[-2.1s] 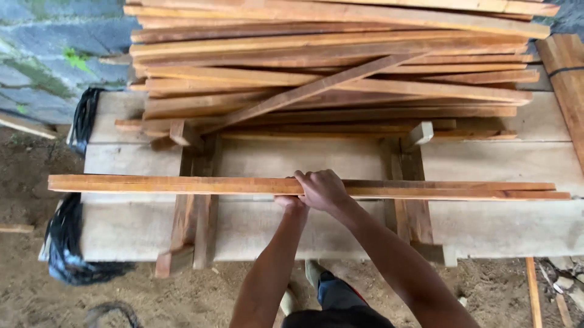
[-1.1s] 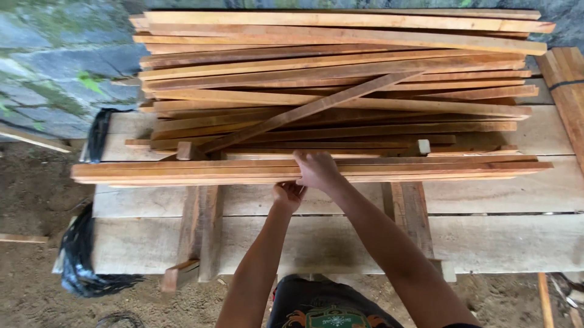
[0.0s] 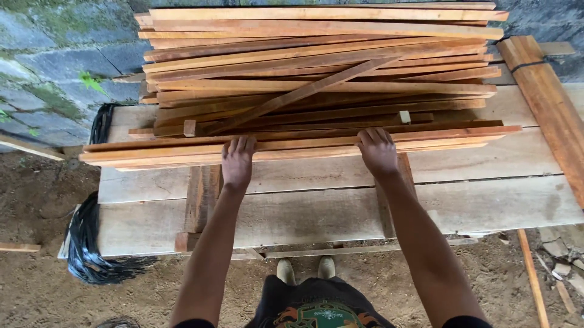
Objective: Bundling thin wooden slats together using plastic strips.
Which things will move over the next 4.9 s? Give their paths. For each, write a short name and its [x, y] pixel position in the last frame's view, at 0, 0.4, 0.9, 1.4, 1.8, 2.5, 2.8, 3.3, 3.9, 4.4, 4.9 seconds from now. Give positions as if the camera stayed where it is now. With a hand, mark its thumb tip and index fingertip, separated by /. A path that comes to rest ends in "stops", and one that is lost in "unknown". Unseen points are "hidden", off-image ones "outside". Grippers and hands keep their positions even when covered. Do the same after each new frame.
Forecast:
thin wooden slat: hidden [307, 178] [306, 178] [308, 187] [313, 220] stops
thin wooden slat: hidden hidden hidden hidden hidden hidden hidden hidden [299, 137] [297, 172] [302, 186]
left hand: [255, 151]/[254, 145] [266, 182]/[262, 181] [260, 199]/[261, 186] [267, 214]/[261, 183] [266, 243]/[265, 215] [270, 216]/[269, 214] [247, 211]/[243, 214] [247, 171]/[242, 171] [255, 141]/[246, 134] [256, 177]/[250, 171] [265, 189]/[256, 189]
right hand: [358, 146]/[360, 138] [355, 171]/[357, 172] [354, 190]/[355, 178] [347, 199]/[352, 177] [356, 224]/[358, 205] [355, 207]/[354, 212] [363, 201]/[370, 203] [362, 166]/[367, 165] [340, 139]/[341, 125] [347, 169]/[346, 159] [341, 187]/[348, 178]

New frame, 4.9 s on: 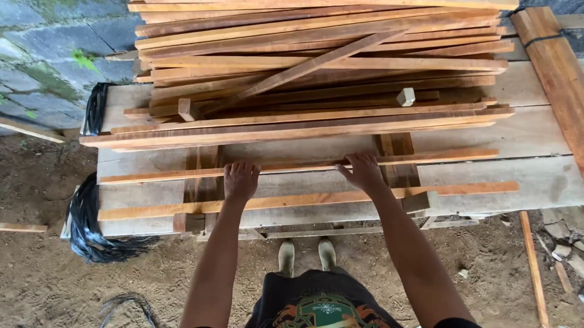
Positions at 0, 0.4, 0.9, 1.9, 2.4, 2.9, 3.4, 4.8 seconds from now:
thin wooden slat: [299, 167] [306, 191] [306, 200] [304, 196] [308, 199] [303, 195] stops
thin wooden slat: hidden hidden hidden hidden hidden hidden [291, 116] [295, 183]
left hand: [261, 169]/[253, 169] [263, 191]/[255, 193] [264, 209]/[253, 196] [245, 203]/[248, 197] [239, 213]/[237, 199] [253, 196]/[252, 197] [236, 140]/[234, 122] [239, 185]/[234, 184]
right hand: [339, 168]/[346, 159] [344, 186]/[349, 185] [351, 204]/[355, 187] [375, 191]/[373, 186] [384, 196]/[387, 193] [365, 178]/[374, 183] [355, 130]/[356, 113] [352, 180]/[353, 177]

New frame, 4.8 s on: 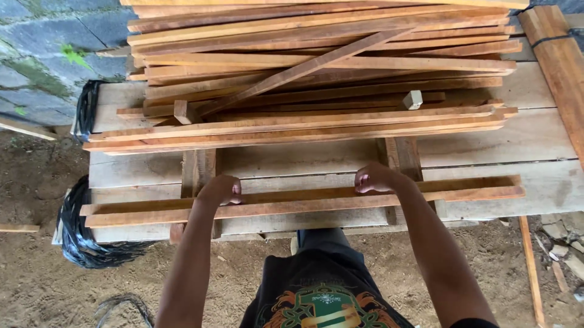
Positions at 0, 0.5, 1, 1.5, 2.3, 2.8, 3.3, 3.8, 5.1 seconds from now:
thin wooden slat: hidden hidden hidden hidden [302, 120] [304, 157] [306, 179] [309, 176] [312, 190]
left hand: [241, 193]/[236, 192] [288, 198]/[277, 191] [229, 200]/[224, 193] [233, 174]/[226, 183] [244, 132]/[237, 124] [255, 166]/[247, 153] [254, 176]/[248, 180] [252, 176]/[247, 178] [261, 169]/[253, 182]
right hand: [357, 189]/[358, 185] [313, 199]/[321, 192] [368, 192]/[370, 185] [350, 172]/[359, 171] [346, 123]/[348, 112] [345, 160]/[350, 146] [351, 171]/[357, 173] [355, 168]/[360, 167] [344, 164]/[359, 178]

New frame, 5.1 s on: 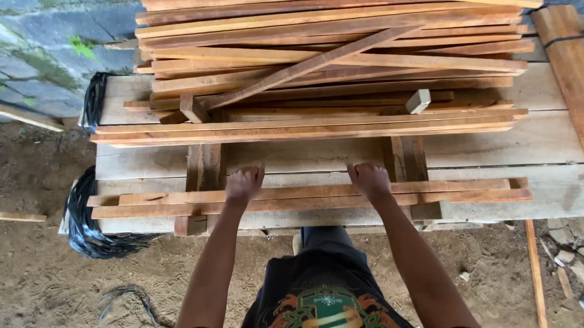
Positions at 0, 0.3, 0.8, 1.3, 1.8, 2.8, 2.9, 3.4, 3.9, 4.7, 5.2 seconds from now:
thin wooden slat: hidden hidden hidden hidden hidden hidden hidden hidden hidden [304, 132] [301, 154]
left hand: [262, 169]/[254, 182] [265, 184]/[252, 197] [273, 196]/[266, 187] [270, 191]/[263, 177] [251, 186]/[247, 188] [260, 196]/[249, 184] [260, 195]/[247, 181] [257, 187]/[254, 188] [268, 164]/[263, 169] [251, 139]/[248, 127] [256, 161]/[249, 154]
right hand: [347, 166]/[362, 180] [341, 180]/[355, 187] [343, 195]/[350, 184] [346, 190]/[356, 178] [353, 181]/[363, 183] [350, 192]/[362, 182] [350, 190]/[362, 179] [352, 183]/[364, 180] [347, 163]/[359, 174] [356, 136]/[361, 124] [356, 159]/[359, 147]

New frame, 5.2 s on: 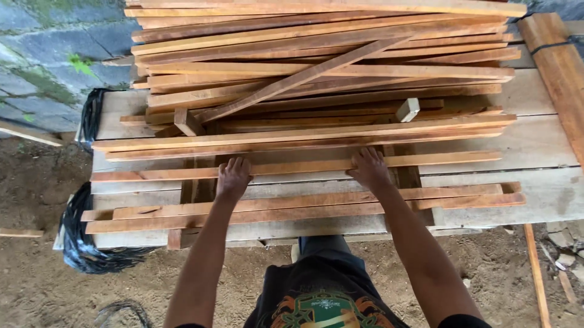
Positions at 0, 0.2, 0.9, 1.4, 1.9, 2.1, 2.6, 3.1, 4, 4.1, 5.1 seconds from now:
thin wooden slat: [297, 167] [299, 168] [304, 192] [302, 190] [298, 188] [298, 188] [298, 188] [298, 188] hidden hidden hidden
thin wooden slat: hidden hidden hidden hidden hidden [300, 131] [298, 145] [309, 167] [307, 187] stops
left hand: [254, 172]/[246, 165] [253, 169]/[244, 160] [268, 192]/[261, 188] [244, 195]/[241, 189] [245, 163]/[239, 168] [244, 138]/[240, 126] [240, 149]/[238, 145] [256, 170]/[246, 164] [242, 175]/[239, 183] [246, 172]/[241, 178] [254, 158]/[246, 153]
right hand: [354, 169]/[357, 157] [349, 164]/[360, 157] [332, 191]/[339, 186] [366, 188]/[371, 183] [360, 150]/[364, 150] [348, 134]/[353, 116] [352, 146]/[359, 141] [351, 164]/[362, 159] [356, 164]/[366, 176] [351, 163]/[367, 171] [352, 155]/[355, 147]

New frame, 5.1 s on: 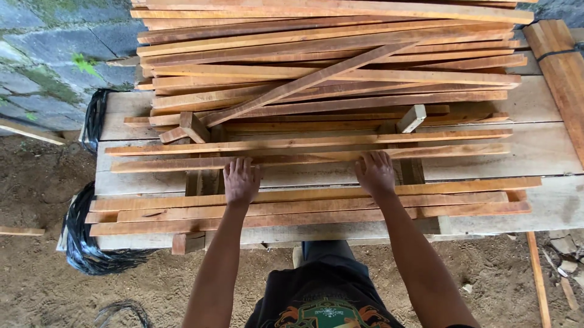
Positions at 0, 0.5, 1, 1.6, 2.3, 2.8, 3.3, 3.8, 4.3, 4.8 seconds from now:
thin wooden slat: [308, 159] [310, 186] [310, 188] [310, 188] [310, 188] hidden hidden hidden hidden hidden
thin wooden slat: [308, 142] [308, 142] [308, 142] [309, 153] [310, 179] [312, 188] stops
left hand: [258, 168]/[250, 162] [257, 165]/[252, 171] [254, 168]/[249, 181] [256, 153]/[251, 156] [252, 176]/[248, 180] [269, 185]/[263, 186] [291, 191]/[287, 185] [247, 183]/[242, 187] [257, 184]/[249, 186] [280, 184]/[274, 187]
right hand: [357, 164]/[360, 156] [353, 163]/[362, 171] [354, 169]/[359, 173] [355, 147]/[359, 147] [357, 170]/[363, 170] [351, 178]/[355, 181] [325, 190]/[330, 185] [362, 179]/[369, 178] [362, 179]/[366, 177] [330, 180]/[344, 185]

